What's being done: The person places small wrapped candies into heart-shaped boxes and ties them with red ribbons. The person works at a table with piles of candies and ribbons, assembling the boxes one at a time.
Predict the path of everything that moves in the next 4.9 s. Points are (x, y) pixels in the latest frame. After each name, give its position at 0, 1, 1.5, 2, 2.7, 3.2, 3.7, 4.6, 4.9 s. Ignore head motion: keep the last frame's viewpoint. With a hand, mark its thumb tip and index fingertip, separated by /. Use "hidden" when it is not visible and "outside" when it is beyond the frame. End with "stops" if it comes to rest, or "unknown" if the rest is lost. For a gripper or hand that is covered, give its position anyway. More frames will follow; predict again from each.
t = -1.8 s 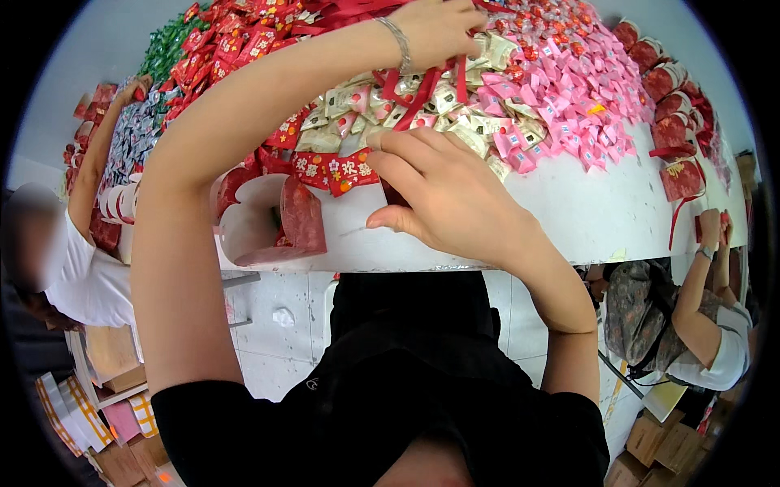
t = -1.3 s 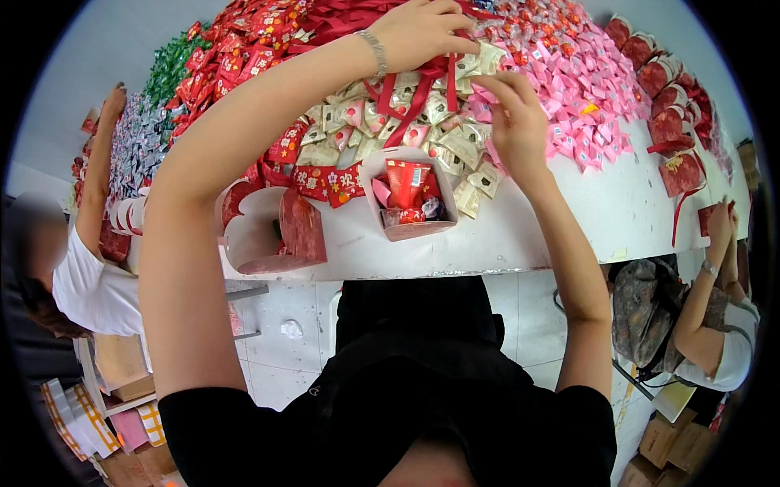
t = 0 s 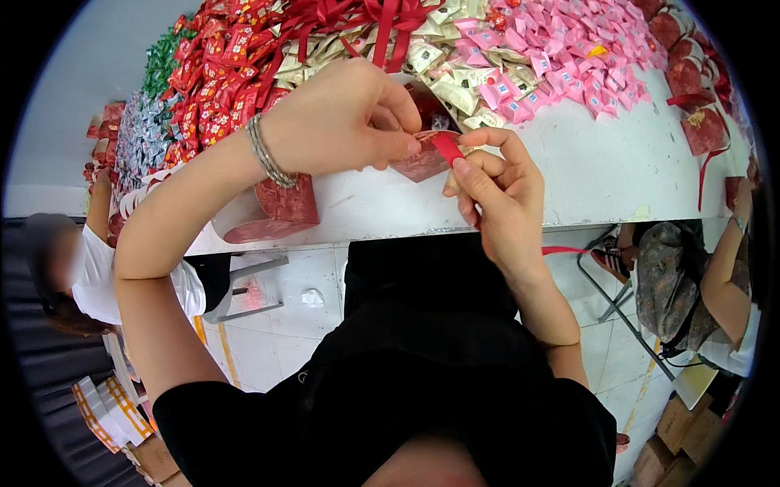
red patterned gift box: (424, 140) (425, 147) (413, 157) (419, 167) (423, 169) (438, 173) (436, 174) (419, 172) (397, 166)
red satin ribbon: (448, 149) (438, 117) (386, 122) (381, 125) (411, 150) (437, 141) (434, 145) (356, 118) (342, 74)
left hand: (406, 146)/(407, 140) (424, 99)/(420, 99) (366, 108)/(372, 102) (368, 113)/(381, 110) (370, 126)/(391, 119) (380, 132)/(400, 121) (379, 132)/(401, 122) (370, 86)/(365, 88) (242, 22)/(237, 21)
right hand: (465, 156)/(467, 142) (463, 131)/(479, 113) (415, 113)/(400, 88) (416, 116)/(409, 101) (421, 139)/(400, 112) (432, 132)/(412, 95) (420, 143)/(402, 105) (402, 129)/(392, 76) (406, 185)/(357, 123)

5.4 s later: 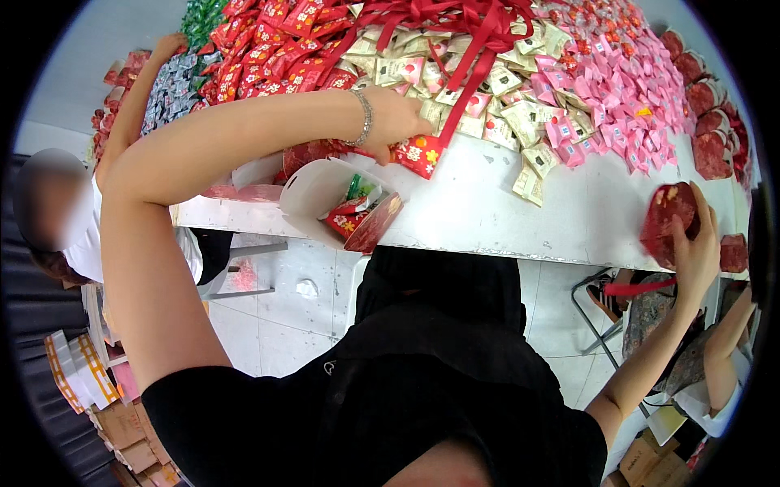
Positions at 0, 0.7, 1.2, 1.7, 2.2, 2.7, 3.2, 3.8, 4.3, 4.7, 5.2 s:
red patterned gift box: (670, 224) (688, 218) stops
red patterned gift box: (342, 207) (342, 207) (342, 207) (353, 203) (381, 181) (371, 175) (372, 167) (372, 167) (372, 167) (372, 167) (371, 158)
red satin ribbon: (640, 287) (709, 225) stops
red floral candy packet: hidden hidden (234, 39) (357, 182) (383, 163) (383, 163) hidden hidden hidden hidden hidden
handful of assorted wrapped candies: hidden hidden hidden hidden hidden outside (591, 2) (656, 107) (660, 137) (461, 66) (369, 118)
pink wrapped candy: hidden hidden hidden hidden hidden hidden hidden (613, 56) (569, 18) (355, 162) hidden
left hand: (379, 163)/(412, 134) (315, 134)/(347, 102) (240, 65)/(247, 30) (331, 175)/(338, 164) (369, 148)/(372, 143) (358, 146)/(365, 143) (551, 32)/(527, 16) (610, 66)/(611, 58) (543, 46)/(540, 31) (334, 131)/(342, 99) (344, 120)/(387, 105)
right hand: (683, 218)/(694, 184) (383, 139)/(385, 100) outside outside outside outside outside (661, 84)/(656, 75) (668, 116)/(662, 101) (423, 67)/(414, 27) (368, 198)/(361, 140)

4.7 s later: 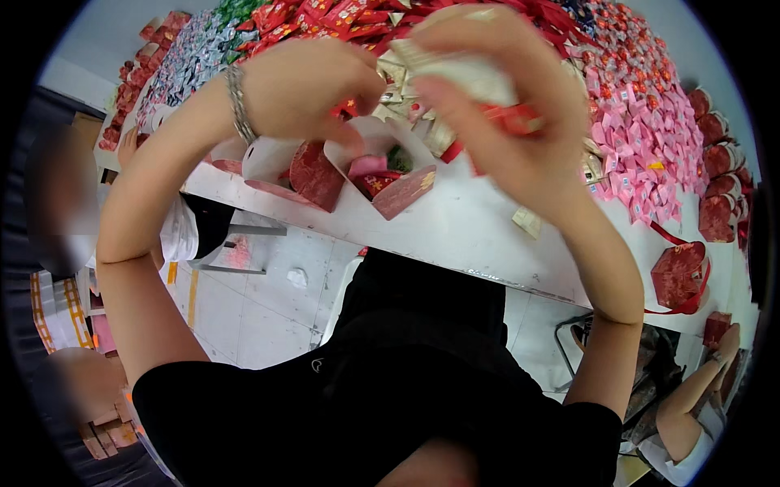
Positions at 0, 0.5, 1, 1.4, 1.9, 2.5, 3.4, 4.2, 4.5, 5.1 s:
red patterned gift box: (383, 170) (383, 163) (454, 218) (475, 200) (475, 200) (480, 222) (479, 223) (466, 226) (471, 211) (491, 219)
red satin ribbon: hidden hidden hidden (512, 86) (582, 160) (496, 228) (490, 215) (461, 154) (491, 127) (534, 198)
handful of assorted wrapped candies: (481, 95) (388, 126) (458, 201) (482, 210) stops
left hand: (353, 132)/(366, 103) (364, 123)/(408, 115) (438, 159)/(462, 135) (512, 104)/(492, 94) (572, 140)/(548, 134) (497, 199)/(495, 200) (492, 212)/(489, 213) (444, 158)/(440, 150) (437, 169)/(443, 165) (458, 185)/(461, 177)
right hand: (446, 89)/(444, 51) (373, 201)/(377, 145) (451, 244)/(451, 214) (562, 160)/(583, 118) (596, 167)/(590, 151) (519, 249)/(516, 237) (493, 238)/(498, 230) (492, 179)/(497, 141) (497, 154)/(508, 135) (500, 144)/(506, 136)

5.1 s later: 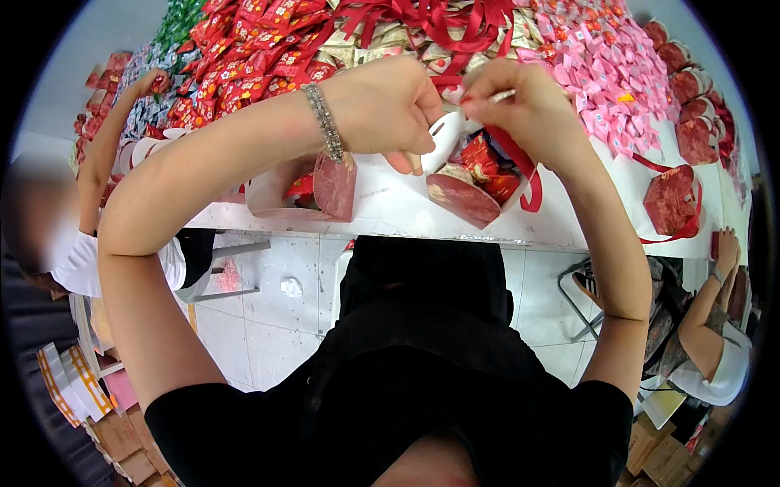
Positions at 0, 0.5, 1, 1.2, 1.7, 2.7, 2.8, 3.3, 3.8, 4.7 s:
red patterned gift box: (473, 177) (482, 186) (482, 188) (481, 187) (484, 189) (674, 198) (678, 197) (681, 176) stops
red satin ribbon: (512, 149) (499, 174) (496, 173) (496, 173) (499, 183) (668, 148) (673, 147) (701, 190) stops
left hand: (431, 150)/(432, 142) (439, 159)/(445, 147) (441, 160)/(444, 139) (440, 150)/(448, 143) (448, 150)/(445, 153) outside outside outside outside outside
right hand: (465, 100)/(469, 92) (462, 150)/(455, 105) (456, 145)/(455, 106) (454, 146)/(450, 109) (457, 159)/(447, 125) (684, 200)/(698, 180) (685, 198)/(699, 179) (683, 97)/(687, 82) outside (529, 41)/(519, 28)

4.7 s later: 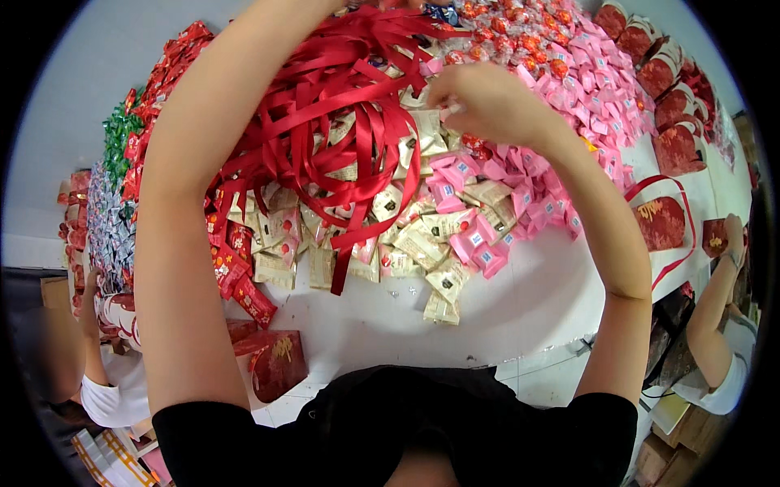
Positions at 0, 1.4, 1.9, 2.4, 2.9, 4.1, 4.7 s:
red patterned gift box: (271, 365) (271, 365) (308, 376) (291, 372) (319, 351) (338, 378) (345, 369)
red satin ribbon: hidden hidden hidden hidden (315, 215) (383, 331) (379, 351)
handful of red, blue and pink candies: hidden (165, 350) (262, 409) (257, 401) hidden (339, 388) (339, 388)
handful of cream and orange candies: (441, 107) (216, 357) (249, 366) (273, 372) hidden hidden hidden
left hand: outside (163, 337)/(161, 303) (265, 387)/(256, 393) (279, 395)/(254, 367) (315, 384)/(307, 376) (366, 335)/(361, 313) (332, 346)/(341, 325)
right hand: (450, 123)/(436, 105) (234, 358)/(211, 339) (289, 360)/(254, 332) (297, 345)/(262, 340) (324, 231)/(323, 229) (389, 335)/(382, 300) (387, 355)/(391, 339)

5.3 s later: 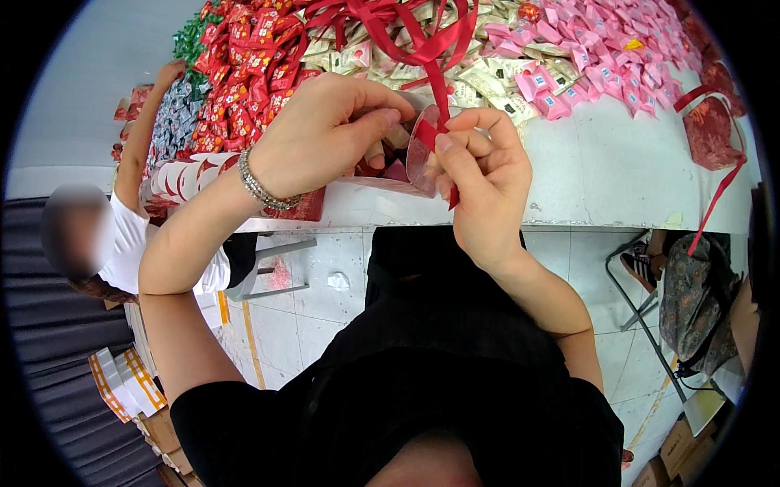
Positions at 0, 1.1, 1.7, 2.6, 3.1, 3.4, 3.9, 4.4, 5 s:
red patterned gift box: (394, 156) (374, 167) (369, 167) (324, 139) (330, 6) (567, 66) (676, 158) (722, 136) (726, 112)
red patterned gift box: (301, 205) (301, 205) (301, 205) (301, 205) (301, 205) (301, 205) (288, 176) (393, 134) (442, 201)
red satin ribbon: (431, 134) (352, 132) (343, 138) (227, 100) (408, 46) (551, 53) (684, 107) (695, 112) (705, 94)
left hand: (391, 120)/(402, 124) (328, 144)/(343, 136) (330, 133)/(338, 132) (125, 90)/(136, 89) (99, 62)/(113, 46) (235, 59)/(239, 13) (263, 209)/(260, 198) (398, 179)/(406, 166) outside
right hand: (442, 136)/(451, 123) (365, 124)/(350, 101) (351, 138)/(341, 93) (354, 167)/(335, 53) outside unknown

